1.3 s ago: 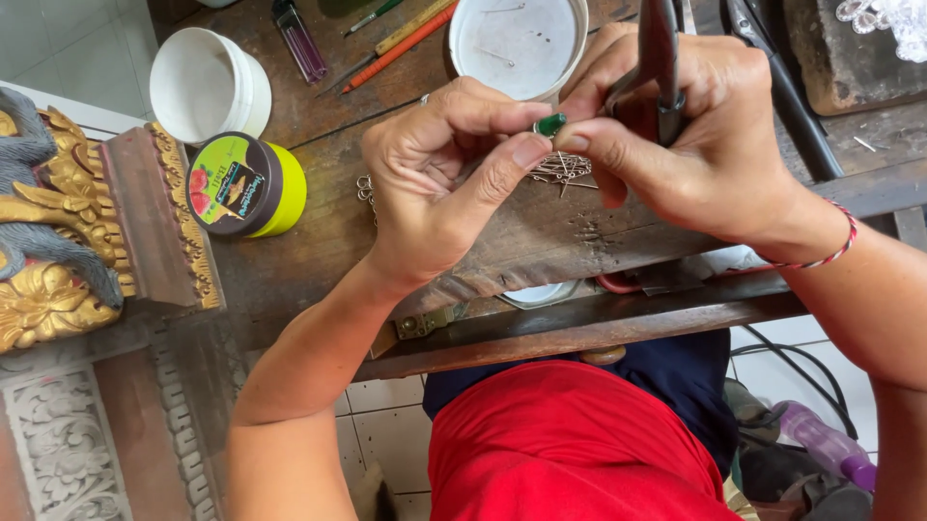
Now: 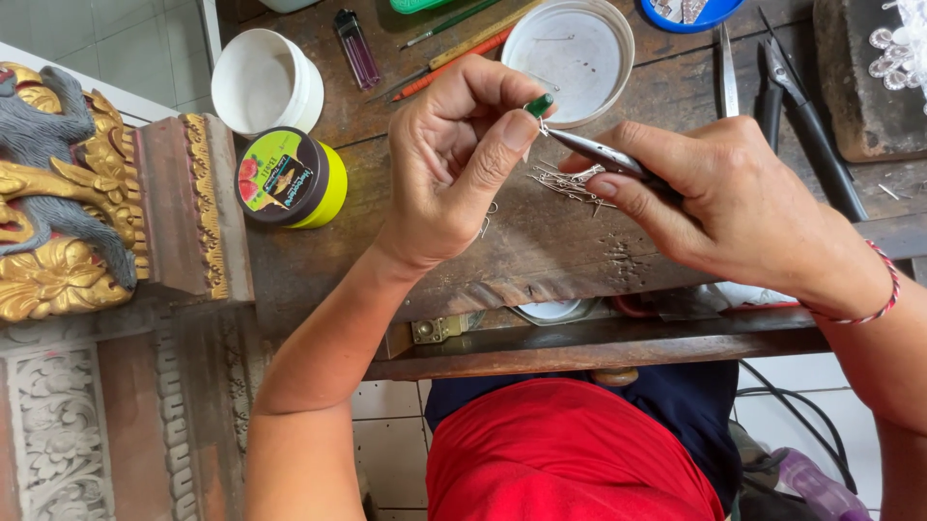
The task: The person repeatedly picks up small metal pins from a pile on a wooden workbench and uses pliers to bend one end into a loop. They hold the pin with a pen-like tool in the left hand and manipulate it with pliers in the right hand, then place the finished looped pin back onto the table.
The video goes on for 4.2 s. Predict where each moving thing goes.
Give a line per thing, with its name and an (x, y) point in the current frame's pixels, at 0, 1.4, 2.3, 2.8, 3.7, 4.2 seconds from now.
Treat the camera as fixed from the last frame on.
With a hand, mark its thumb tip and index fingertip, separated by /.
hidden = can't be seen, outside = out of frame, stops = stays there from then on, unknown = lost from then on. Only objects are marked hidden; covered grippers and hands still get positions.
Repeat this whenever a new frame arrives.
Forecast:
clear pen with green end: (533, 110) (564, 148) (483, 143) (446, 128) (447, 119) (448, 120)
steel pliers with dark handles: (614, 159) (654, 145) (677, 101) (614, 127) (605, 131) (601, 137)
small silver looped pin: (542, 126) hidden (577, 108) (545, 86) (544, 103) (540, 113)
left hand: (529, 119)/(537, 106) (612, 170)/(589, 155) (556, 116)/(555, 129) (504, 85)/(513, 107) (518, 103)/(517, 120) (524, 109)/(524, 122)
right hand: (597, 186)/(571, 167) (646, 125)/(642, 128) (601, 131)/(610, 112) (603, 131)/(595, 110) (601, 133)/(606, 122) (601, 141)/(618, 135)

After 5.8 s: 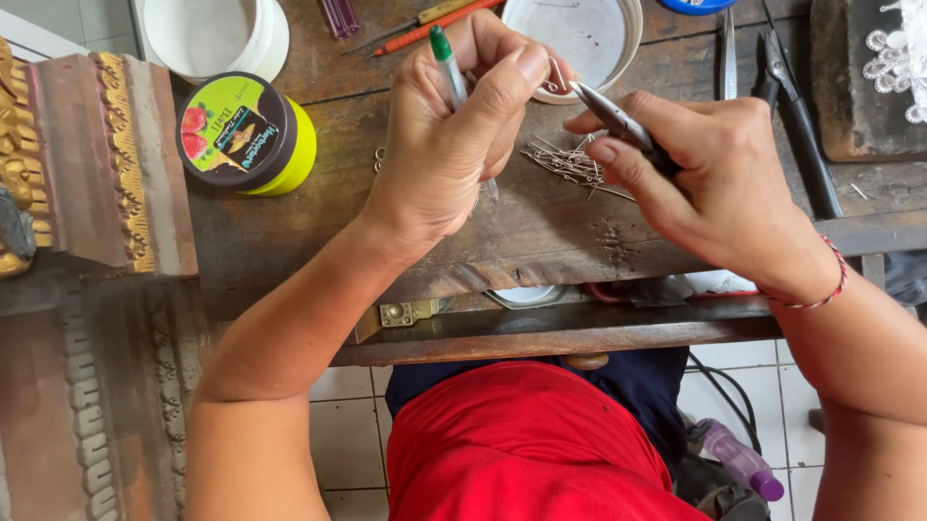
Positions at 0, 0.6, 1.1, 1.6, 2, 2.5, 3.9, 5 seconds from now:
clear pen with green end: (458, 93) (458, 89) (457, 85) (505, 105) (517, 127) (472, 101) (487, 111) (511, 128)
steel pliers with dark handles: (626, 126) (611, 135) (613, 137) (659, 105) (686, 87) (635, 113) (635, 124) (707, 122)
small silver looped pin: (558, 77) (549, 84) (545, 96) (597, 99) (611, 101) (578, 77) (576, 108) (608, 142)
left hand: (533, 55)/(550, 88) (525, 57)/(535, 89) (528, 65)/(536, 87) (578, 86)/(575, 101) (596, 118)/(588, 119) (553, 80)/(562, 99) (569, 111)/(564, 125) (600, 138)/(590, 142)
right hand: (593, 145)/(576, 127) (582, 157)/(558, 148) (589, 171)/(583, 183) (595, 141)/(607, 137) (623, 113)/(629, 113) (690, 109)/(633, 46) (699, 83)/(634, 33) (601, 149)/(599, 118)

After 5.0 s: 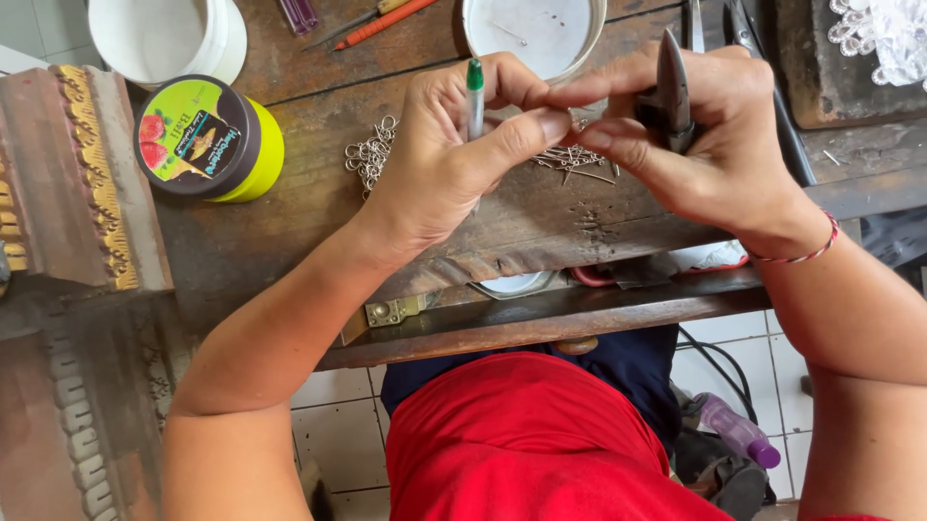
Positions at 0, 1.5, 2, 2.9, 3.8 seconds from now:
clear pen with green end: (475, 113) (487, 123) (488, 127) (481, 117) (487, 123)
steel pliers with dark handles: (674, 95) (682, 68) (684, 77) (656, 107) (648, 81)
small silver looped pin: (575, 122) (590, 126) (575, 123) (572, 112) (569, 95)
left hand: (566, 118)/(556, 123) (579, 136)/(558, 144) (581, 139)/(561, 141) (569, 111)/(554, 127) (557, 101)/(549, 125)
right hand: (570, 130)/(566, 98) (590, 136)/(582, 115) (588, 135)/(583, 125) (590, 98)/(592, 103) (579, 88)/(586, 103)

